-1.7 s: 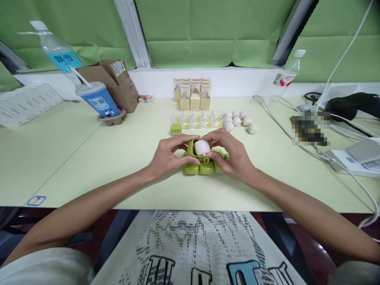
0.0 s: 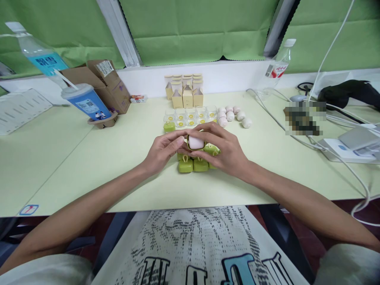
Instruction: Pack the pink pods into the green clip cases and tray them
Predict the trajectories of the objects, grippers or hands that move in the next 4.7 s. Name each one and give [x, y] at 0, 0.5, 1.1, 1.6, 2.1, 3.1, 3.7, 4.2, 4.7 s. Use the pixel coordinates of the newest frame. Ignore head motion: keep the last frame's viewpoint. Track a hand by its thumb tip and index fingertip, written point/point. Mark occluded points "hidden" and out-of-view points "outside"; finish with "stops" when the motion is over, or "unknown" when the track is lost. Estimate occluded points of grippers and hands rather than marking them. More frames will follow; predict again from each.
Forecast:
green clip case: [190, 142] [185, 139] [164, 126] [182, 133] [171, 120] [183, 124] [179, 127] [180, 125] [179, 132]
pale pink pod: [196, 142] [192, 138] [188, 139] [186, 140] hidden hidden hidden hidden hidden
left hand: [185, 138]/[194, 133] [192, 148]/[189, 135] [169, 133]/[167, 121] [180, 136]/[178, 120] [171, 125]/[176, 125] [172, 131]/[169, 124] [169, 130]/[170, 128] stops
right hand: [192, 154]/[186, 135] [202, 147]/[191, 148] [208, 144]/[202, 149] [192, 145]/[177, 120] [174, 130]/[165, 115] [185, 131]/[177, 120] [181, 133]/[175, 122] [179, 131]/[175, 119] [182, 137]/[177, 124]

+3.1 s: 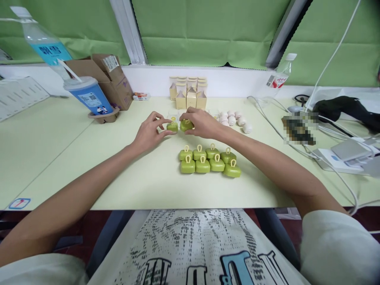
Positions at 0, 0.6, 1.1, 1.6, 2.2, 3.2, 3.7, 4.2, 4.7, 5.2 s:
green clip case: [186, 125] [182, 127] [183, 126] [182, 132] [182, 132] [183, 127] stops
left hand: [175, 132]/[172, 124] [172, 130]/[173, 128] [173, 130]/[172, 127] [171, 130]/[172, 127] [171, 131]/[173, 127] [173, 132]/[172, 127] [173, 131]/[172, 126] [171, 131]/[172, 127] [175, 134]/[178, 133] [173, 159]/[192, 153]
right hand: [187, 132]/[181, 121] [183, 134]/[178, 123] [182, 132]/[178, 120] [184, 138]/[180, 125] [182, 122]/[180, 125] [185, 121]/[183, 124] [183, 122]/[181, 120] [189, 104]/[190, 107] [234, 95]/[233, 97] [226, 131]/[227, 124]

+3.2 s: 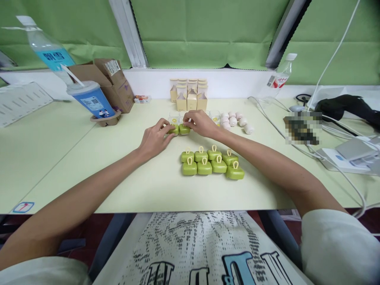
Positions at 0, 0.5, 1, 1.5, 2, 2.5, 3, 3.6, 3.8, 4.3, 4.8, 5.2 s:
green clip case: [188, 157] [188, 157] [188, 157] [188, 157] [187, 157] [182, 155] [184, 148] [184, 148] [184, 147] [188, 141] [192, 150] [194, 146]
pale pink pod: hidden hidden hidden [225, 127] [227, 127] [236, 120] [228, 127] [227, 129] [226, 130] [211, 132] [201, 150] [203, 148]
left hand: [174, 134]/[174, 129] [174, 133]/[174, 128] [173, 132]/[174, 129] [176, 135]/[179, 134] [175, 161]/[194, 155] [180, 162]/[187, 149] [185, 156]/[188, 145] [185, 155]/[189, 144] [184, 155]/[188, 144] [193, 153]/[188, 135] [200, 164]/[196, 142] [200, 160]/[200, 135]
right hand: [186, 122]/[184, 125] [184, 123]/[183, 122] [190, 105]/[191, 109] [235, 96]/[234, 98] [228, 132]/[228, 125] [233, 124]/[230, 116] [228, 133]/[222, 123] [224, 133]/[218, 124] [222, 134]/[218, 123] [212, 141]/[214, 126] [205, 156]/[202, 147] [204, 158]/[201, 142]

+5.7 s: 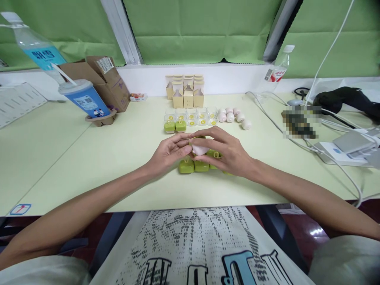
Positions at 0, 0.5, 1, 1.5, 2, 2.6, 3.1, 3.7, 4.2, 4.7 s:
green clip case: [194, 147] [196, 144] [195, 145] [196, 145] [193, 142] [191, 141] [200, 152] [197, 146] [196, 141] [196, 145]
pale pink pod: [199, 149] [197, 152] [196, 152] [195, 152] [198, 142] [199, 143] [207, 155] [204, 148] [203, 144] [203, 148]
left hand: [193, 148]/[200, 136] [196, 151]/[199, 139] [192, 150]/[199, 141] [192, 152]/[199, 142] [198, 154]/[198, 133] [198, 155]/[196, 132] [203, 163]/[204, 143] [199, 156]/[201, 140] [196, 149]/[192, 140] [192, 142]/[185, 140]
right hand: [195, 160]/[190, 144] [193, 160]/[189, 151] [193, 156]/[188, 149] [193, 157]/[187, 149] [196, 151]/[189, 135] [201, 148]/[192, 140] [205, 136]/[196, 131] [204, 142]/[194, 135] [204, 154]/[195, 130] [206, 144]/[194, 136]

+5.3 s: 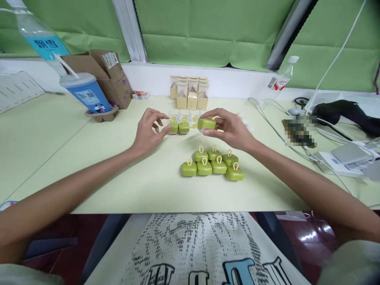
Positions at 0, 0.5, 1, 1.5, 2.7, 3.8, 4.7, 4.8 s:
green clip case: [207, 124] [195, 124] [197, 129] stops
pale pink pod: [249, 130] [249, 130] [249, 130] [249, 130] [249, 130] [249, 130] [248, 131] [256, 125]
left hand: [173, 126]/[169, 120] [174, 132]/[171, 127] [174, 131]/[171, 127] [173, 131]/[171, 127] [174, 131]/[170, 127] [175, 132]/[170, 127] [189, 176]/[197, 168] [190, 173]/[198, 167]
right hand: [202, 134]/[201, 121] [196, 131]/[190, 127] [197, 133]/[195, 130] [195, 132]/[195, 129] [195, 131]/[193, 120] [195, 123]/[192, 122] [244, 129]/[251, 123] [251, 120]/[254, 117]

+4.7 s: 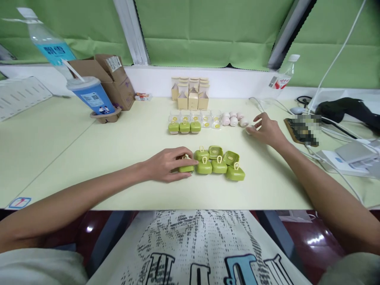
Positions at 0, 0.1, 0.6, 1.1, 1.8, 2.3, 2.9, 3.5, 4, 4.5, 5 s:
green clip case: [186, 165] [187, 165] [183, 166] [188, 159] [189, 162] [196, 158] [195, 158] [189, 145] [185, 144] [187, 141] [197, 153]
pale pink pod: [251, 130] [258, 124] [238, 123] [198, 159] [198, 162] [203, 166] [206, 159] [242, 120] hidden hidden hidden
pale pink pod: hidden hidden hidden hidden hidden hidden hidden hidden hidden [240, 115] [206, 142]
left hand: [191, 174]/[199, 166] [191, 171]/[199, 166] [186, 179]/[196, 161] [196, 174]/[196, 143] [198, 172]/[200, 146] [196, 167]/[201, 154] [198, 165]/[200, 151] [194, 156]/[190, 138] [190, 153]/[186, 137] [190, 152]/[190, 134] [192, 153]/[202, 145]
right hand: [246, 128]/[254, 122] [253, 119]/[256, 116] [235, 129]/[238, 117] [200, 166]/[199, 153] [201, 168]/[199, 157] [194, 178]/[198, 162] [200, 167]/[197, 154] [237, 125]/[236, 117] [226, 132]/[224, 117] [236, 120]/[234, 111] [209, 152]/[204, 137]

